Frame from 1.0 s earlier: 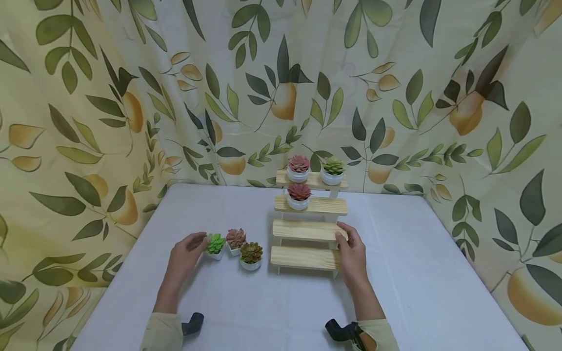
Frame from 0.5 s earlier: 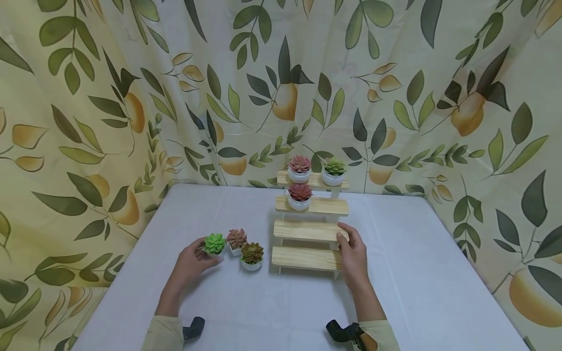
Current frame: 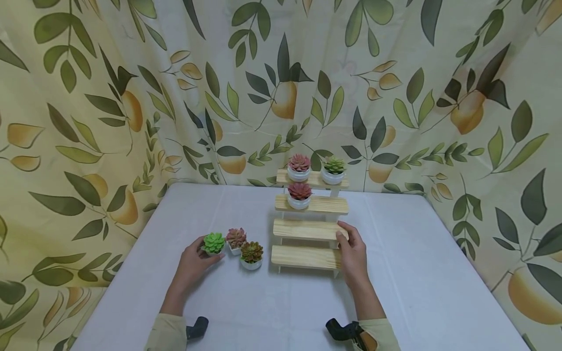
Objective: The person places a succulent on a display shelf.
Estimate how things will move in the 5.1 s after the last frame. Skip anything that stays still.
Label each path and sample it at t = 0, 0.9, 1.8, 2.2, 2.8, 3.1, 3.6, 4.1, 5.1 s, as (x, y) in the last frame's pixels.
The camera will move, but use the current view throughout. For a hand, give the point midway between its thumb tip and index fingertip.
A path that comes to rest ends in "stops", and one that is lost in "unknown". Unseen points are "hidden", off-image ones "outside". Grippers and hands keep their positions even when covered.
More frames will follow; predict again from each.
bright green succulent in white pot: (213, 246) (209, 235) (233, 229) (247, 228) (265, 226) (276, 227) (290, 226) (302, 226) (322, 218)
left hand: (228, 245) (225, 234) (248, 229) (262, 226) (281, 225) (290, 225) (303, 225) (316, 226) (336, 217)

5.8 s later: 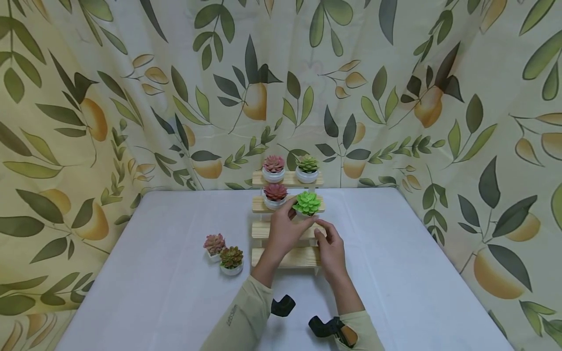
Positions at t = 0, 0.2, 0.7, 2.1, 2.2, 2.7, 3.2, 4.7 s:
left hand: (320, 205) (321, 205) (324, 198) (323, 196) (324, 195) (322, 196) (318, 199) (297, 218)

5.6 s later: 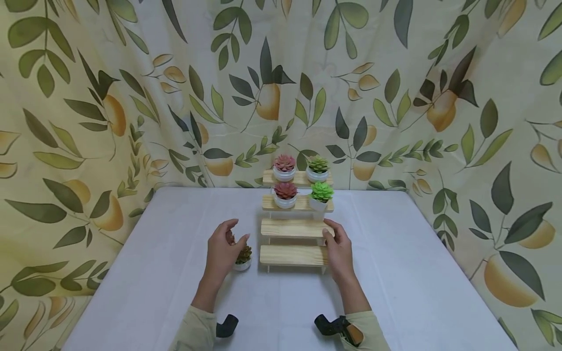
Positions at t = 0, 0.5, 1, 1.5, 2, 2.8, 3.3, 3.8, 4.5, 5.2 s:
pink succulent in square white pot: (224, 243) (224, 243) (224, 243) (224, 243) (222, 245) (222, 244) (218, 239) (218, 234) (229, 229) (243, 228)
left hand: (254, 228) (241, 227) (228, 231) (230, 239) (235, 243) (234, 244) (231, 242) (231, 235) (243, 230) (256, 229)

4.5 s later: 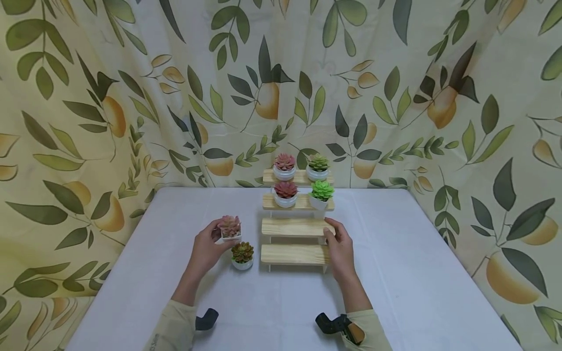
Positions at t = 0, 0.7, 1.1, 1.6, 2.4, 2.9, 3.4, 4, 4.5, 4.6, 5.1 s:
pink succulent in square white pot: (230, 229) (243, 228) (248, 224) (259, 221) (278, 218) (283, 219) stops
left hand: (244, 229) (256, 229) (261, 225) (270, 222) (290, 219) (295, 220) (297, 221) (297, 221) (295, 221) (294, 221) (288, 222)

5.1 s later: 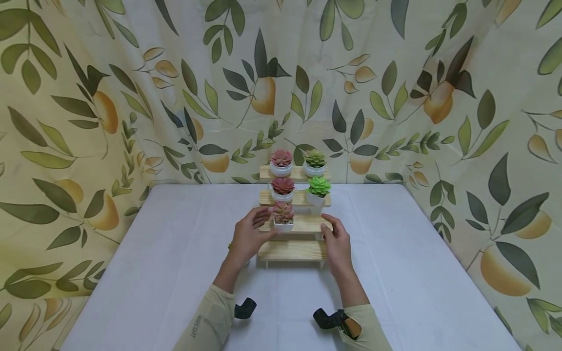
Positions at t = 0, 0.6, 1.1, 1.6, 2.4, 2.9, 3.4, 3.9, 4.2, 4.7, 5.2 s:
olive-brown succulent in round white pot: (240, 252) (240, 252) (240, 252) (240, 252) (238, 252) (239, 251) (238, 251) (237, 248) (241, 246) (248, 243) (258, 245)
left hand: (285, 219) (265, 223) (251, 236) (251, 245) (252, 253) (251, 254) (249, 253) (248, 248) (250, 246) (259, 243) (268, 244)

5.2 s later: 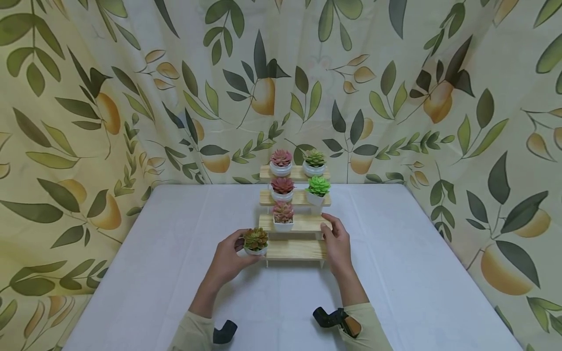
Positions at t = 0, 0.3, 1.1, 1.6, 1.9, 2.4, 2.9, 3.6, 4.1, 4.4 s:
olive-brown succulent in round white pot: (256, 242) (260, 243) (278, 245) (297, 247) (306, 244) (315, 233) (316, 226) (318, 221) stops
left hand: (268, 243) (272, 244) (290, 247) (307, 249) (316, 246) (325, 235) (324, 227) (325, 222) stops

